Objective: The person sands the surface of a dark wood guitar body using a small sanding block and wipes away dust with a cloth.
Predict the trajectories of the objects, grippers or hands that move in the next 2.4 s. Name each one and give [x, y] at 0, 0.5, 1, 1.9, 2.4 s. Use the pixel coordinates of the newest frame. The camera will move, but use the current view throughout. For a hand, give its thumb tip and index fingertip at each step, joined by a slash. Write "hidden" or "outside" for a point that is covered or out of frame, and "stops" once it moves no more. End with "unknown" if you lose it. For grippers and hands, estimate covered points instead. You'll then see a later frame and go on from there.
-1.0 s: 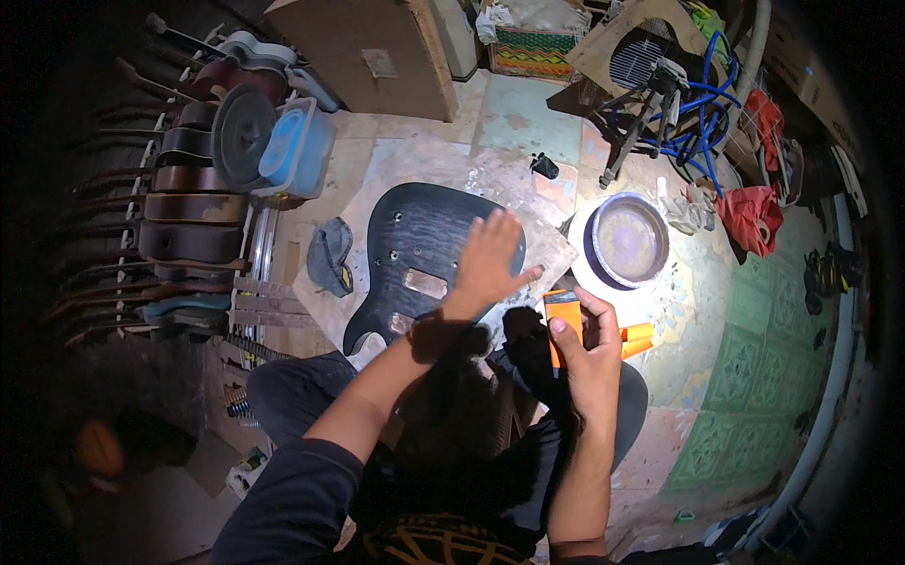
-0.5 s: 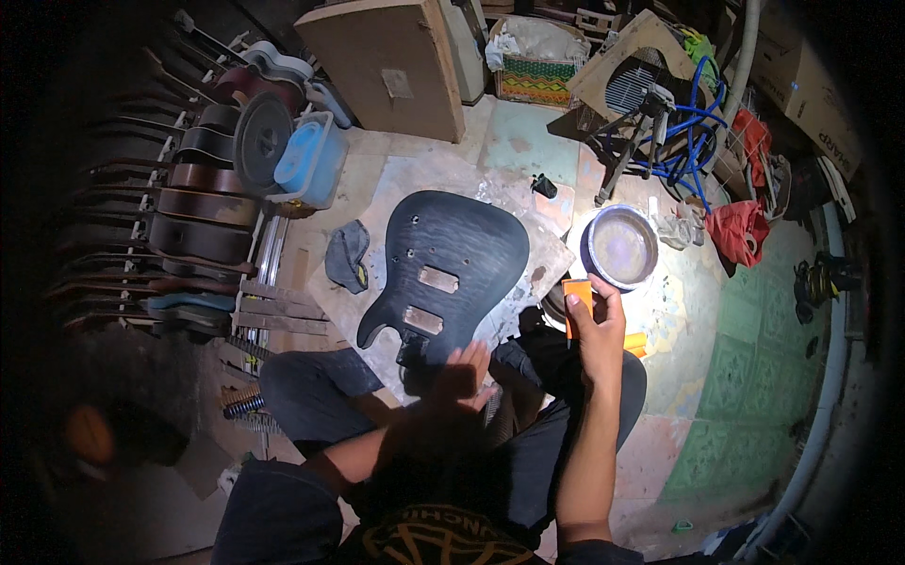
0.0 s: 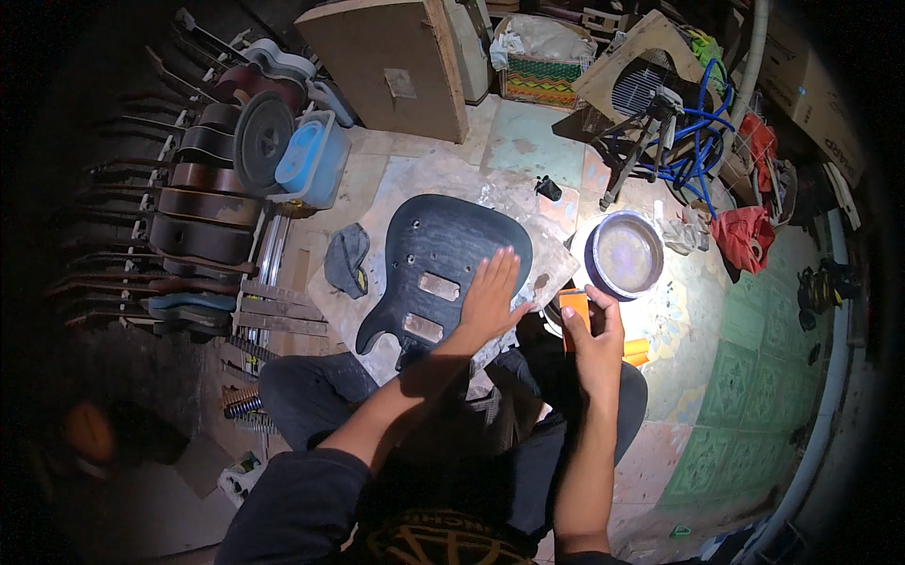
orange sanding block: [574, 315] [585, 315] [570, 303] [571, 303] [557, 305]
left hand: [530, 304]/[513, 258] [428, 232]/[400, 215] [452, 326]/[441, 294] [444, 326]/[421, 292] [449, 247]/[422, 218]
right hand: [566, 310]/[583, 291] [576, 311]/[591, 293] [561, 297]/[580, 281] [560, 297]/[579, 280] [547, 301]/[567, 285]

